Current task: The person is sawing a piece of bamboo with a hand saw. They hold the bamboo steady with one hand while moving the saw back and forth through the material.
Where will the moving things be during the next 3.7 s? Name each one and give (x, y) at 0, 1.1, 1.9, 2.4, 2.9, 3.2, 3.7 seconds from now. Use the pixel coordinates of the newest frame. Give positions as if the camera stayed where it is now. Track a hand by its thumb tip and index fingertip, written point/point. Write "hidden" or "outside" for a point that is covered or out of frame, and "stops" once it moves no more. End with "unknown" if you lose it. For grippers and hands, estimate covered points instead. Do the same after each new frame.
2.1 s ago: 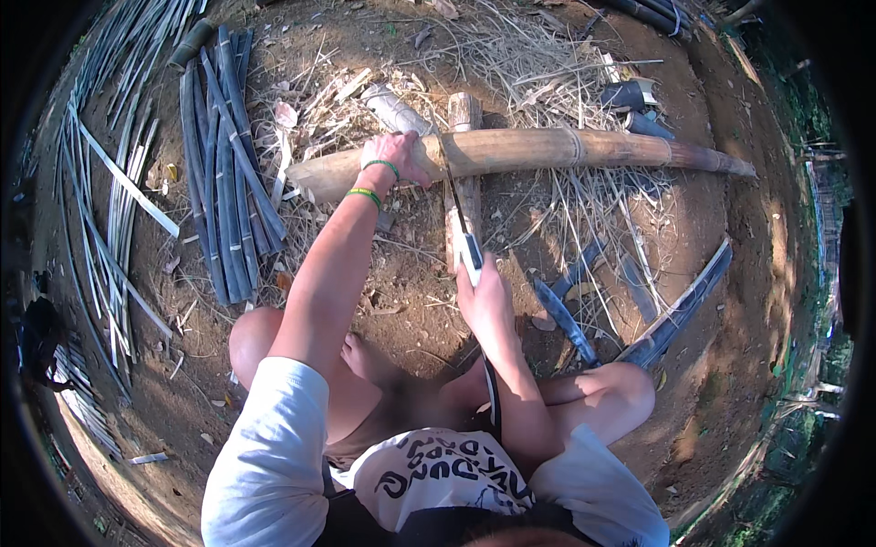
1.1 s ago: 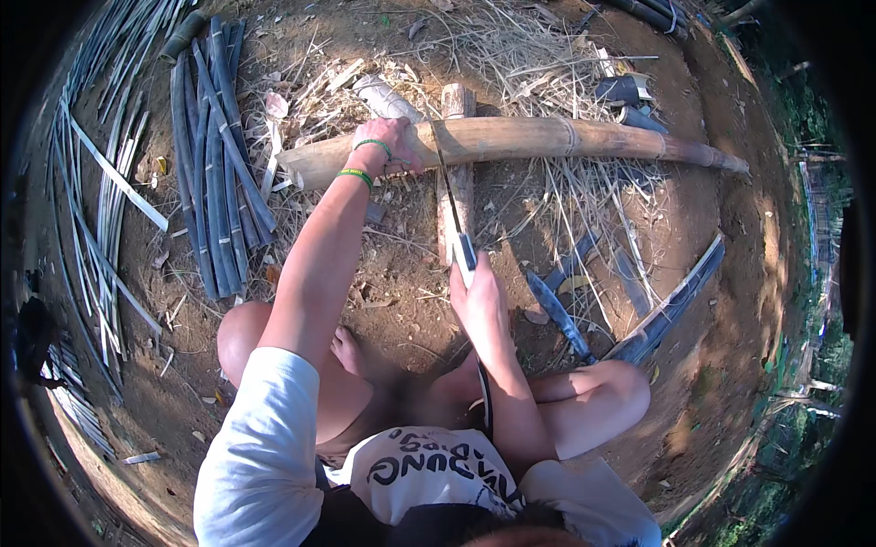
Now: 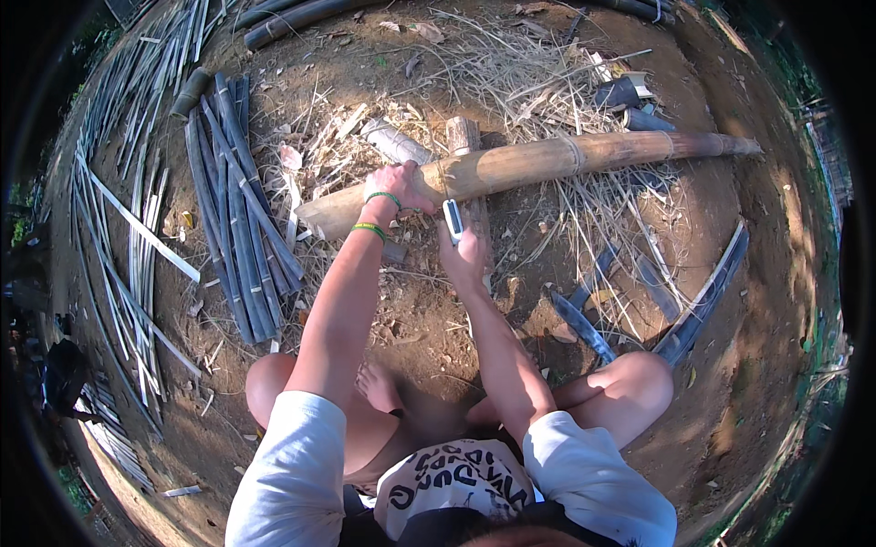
thick tan bamboo pole: (526, 163) (502, 162) (508, 164) (516, 185) (525, 172) (516, 154) (518, 169)
hand saw with white and black handle: (453, 219) (522, 134) (526, 136) (529, 152) (515, 190) (514, 239) (486, 269)
left hand: (432, 213)/(411, 172) (455, 246)/(469, 211) (412, 221)/(405, 163) (421, 243)/(415, 191) (419, 233)/(413, 186) (409, 207)/(406, 164) (419, 219)/(409, 170)
right hand: (445, 224)/(455, 229) (511, 139)/(527, 136) (515, 140)/(532, 138) (518, 157)/(531, 156) (501, 200)/(511, 194) (501, 250)/(508, 243) (477, 283)/(491, 266)

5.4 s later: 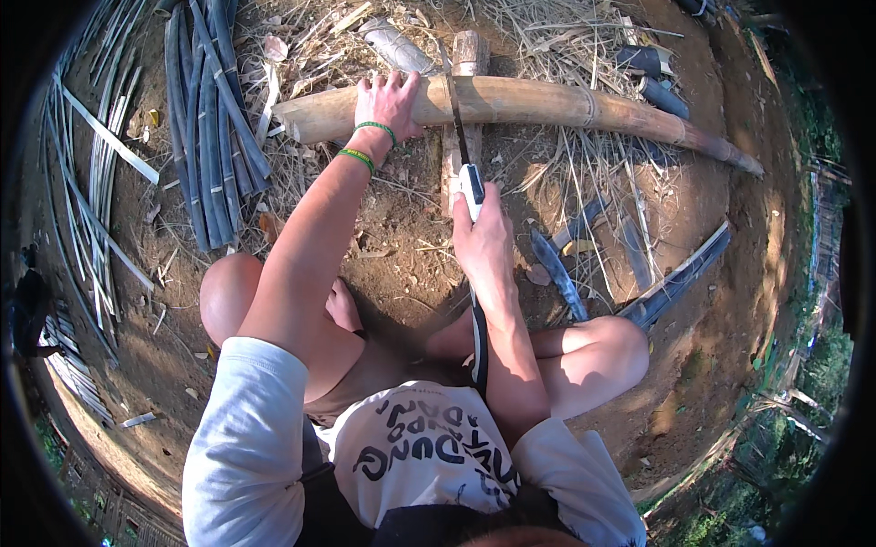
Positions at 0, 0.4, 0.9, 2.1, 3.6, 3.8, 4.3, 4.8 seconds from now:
thick tan bamboo pole: (527, 100) (527, 95) (526, 95) (529, 88) (515, 85) (533, 83) (515, 81) (527, 84)
hand saw with white and black handle: (472, 187) (466, 176) (461, 148) (458, 115) (469, 210) (461, 113) (455, 144) (452, 99)
left hand: (416, 131)/(415, 76) (417, 123)/(414, 72) (419, 123)/(415, 75) (421, 116)/(412, 68) (417, 112)/(404, 69) (423, 107)/(415, 63) (415, 106)/(409, 64) (423, 111)/(414, 59)
right hand: (462, 197)/(473, 192) (455, 187)/(470, 183) (452, 161)/(467, 157) (448, 136)/(461, 139) (453, 199)/(467, 192) (447, 128)/(464, 127) (449, 153)/(463, 153) (442, 107)/(459, 110)

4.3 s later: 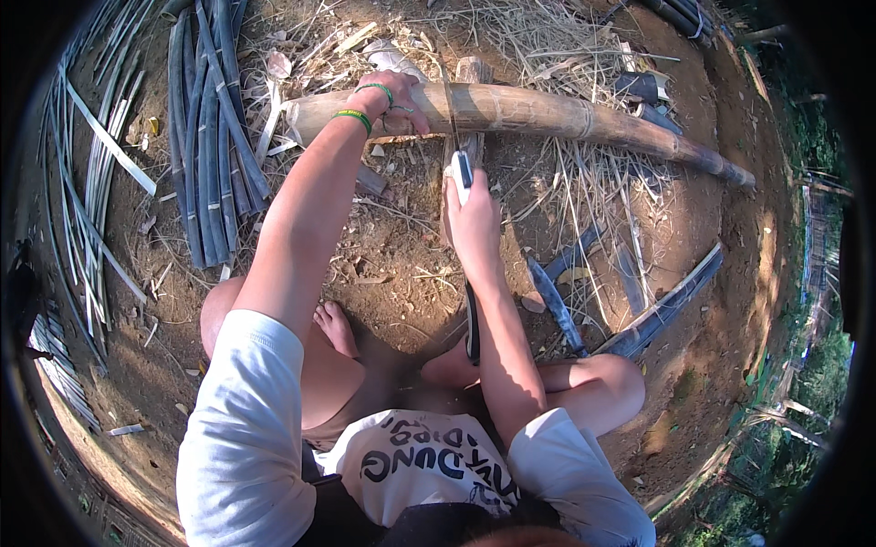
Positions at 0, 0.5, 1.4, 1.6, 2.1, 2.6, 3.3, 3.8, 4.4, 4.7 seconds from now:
hand saw with white and black handle: (463, 172) (462, 126) (490, 220) (480, 217) (466, 211) (463, 205) (457, 195) (465, 171) (464, 161) (466, 169)
left hand: (424, 130)/(419, 87) (431, 136)/(424, 81) (424, 111)/(423, 72) (423, 102)/(422, 62) (438, 87)/(422, 60) (442, 80)/(423, 59) (449, 74)/(415, 64) (446, 83)/(425, 60) stops
right hand: (456, 181)/(470, 182) (451, 133)/(468, 137) (474, 245)/(476, 244) (464, 243)/(466, 241) (455, 234)/(462, 228) (452, 229)/(463, 223) (441, 212)/(451, 217) (455, 196)/(464, 204) (454, 180)/(461, 198) (452, 186)/(458, 197)

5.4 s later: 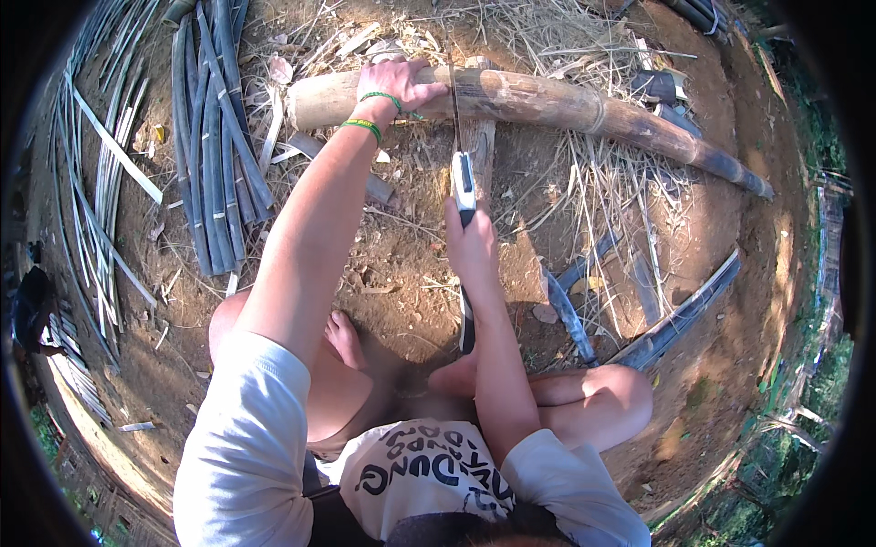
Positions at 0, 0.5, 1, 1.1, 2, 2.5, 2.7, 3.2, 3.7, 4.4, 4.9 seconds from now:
thick tan bamboo pole: (534, 98) (535, 100) (532, 97) (547, 101) (551, 131) (541, 121) (550, 128) (541, 115) (539, 113) (538, 112) (547, 116)
hand saw with white and black handle: (463, 178) (466, 195) (466, 186) (471, 132) (473, 216) (464, 189) (476, 184) (468, 179) (469, 194) (465, 188) (473, 206)
left hand: (445, 90)/(423, 64) (447, 88)/(424, 64) (444, 89)/(422, 62) (451, 86)/(431, 58) (416, 165)/(417, 107) (425, 151)/(433, 100) (430, 147)/(432, 92) (442, 118)/(421, 88) (450, 110)/(405, 95) (448, 107)/(417, 87) (447, 109)/(410, 92)
right hand: (450, 194)/(457, 214) (452, 202)/(460, 217) (455, 202)/(458, 217) (456, 161)/(461, 181) (458, 234)/(462, 246) (458, 211)/(462, 231) (461, 204)/(469, 223) (455, 200)/(461, 212) (458, 208)/(467, 213) (453, 204)/(461, 213) (454, 212)/(461, 223)

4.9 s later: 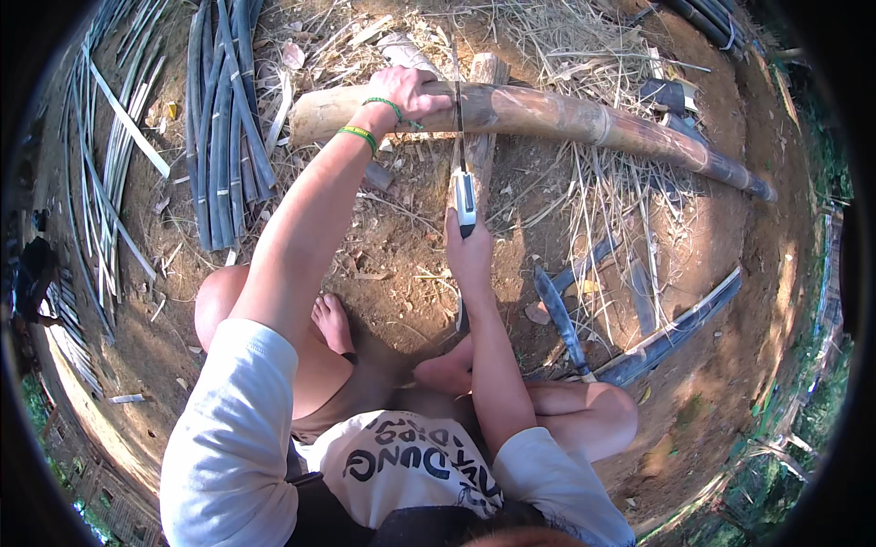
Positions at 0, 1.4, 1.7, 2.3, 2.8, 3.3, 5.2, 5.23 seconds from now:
thick tan bamboo pole: (543, 112) (535, 109) (534, 108) (531, 106) (537, 107) (547, 111) (542, 110) (527, 106)
hand saw with white and black handle: (465, 198) (462, 210) (459, 192) (464, 213) (461, 168) (470, 146) (470, 146) (459, 173)
left hand: (443, 102)/(410, 84) (441, 102)/(415, 83) (443, 103)/(421, 80) (438, 102)/(415, 82) (443, 101)/(418, 85) (425, 129)/(417, 85) stops
right hand: (445, 203)/(453, 214) (447, 215)/(453, 226) (444, 200)/(447, 216) (446, 213)/(454, 222) (449, 188)/(454, 204) (446, 175)/(452, 193) (449, 176)/(454, 200) (447, 197)/(454, 218)

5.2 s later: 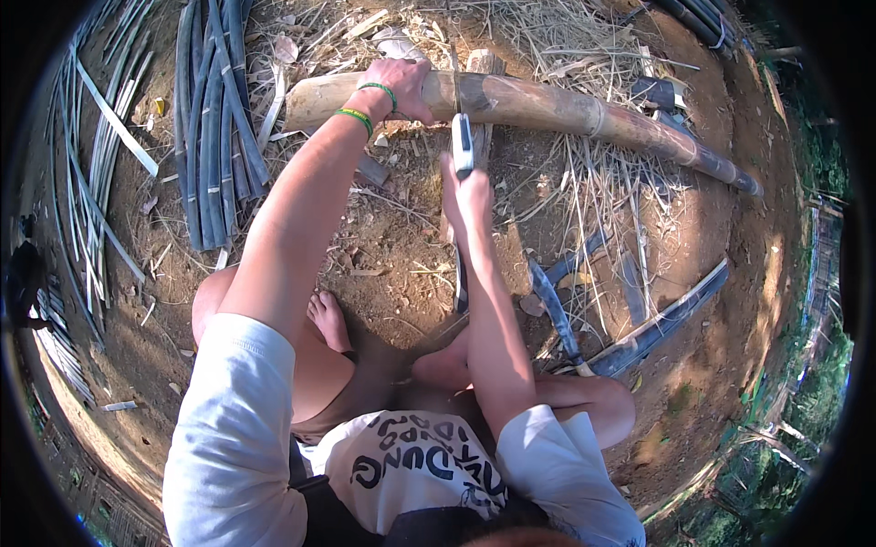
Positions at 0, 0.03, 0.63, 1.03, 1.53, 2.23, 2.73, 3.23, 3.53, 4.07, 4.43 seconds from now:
thick tan bamboo pole: (534, 105) (519, 101) (523, 100) (519, 99) (519, 102) (535, 126) (536, 136) (534, 139) (534, 127) (529, 115) (531, 114)
hand saw with white and black handle: (463, 141) (452, 168) (459, 223) (452, 236) (455, 226) (467, 215) (465, 234) (459, 236) (460, 235) (453, 221) (457, 221)
left hand: (425, 121)/(412, 79) (420, 121)/(407, 78) (416, 121)/(402, 78) (414, 119)/(400, 77) (408, 127)/(400, 81) (433, 145)/(416, 92) (435, 153)/(418, 103) (439, 146)/(417, 104) (439, 121)/(413, 95) (440, 97)/(404, 89) (441, 94)/(412, 85)
right hand: (442, 171)/(447, 195) (440, 192)/(447, 212) (440, 219)/(444, 235) (434, 229)/(443, 241) (436, 224)/(444, 240) (452, 232)/(464, 228) (452, 249)/(465, 243) (448, 253)/(462, 246) (448, 249)/(460, 247) (438, 231)/(449, 239) (440, 230)/(450, 238)

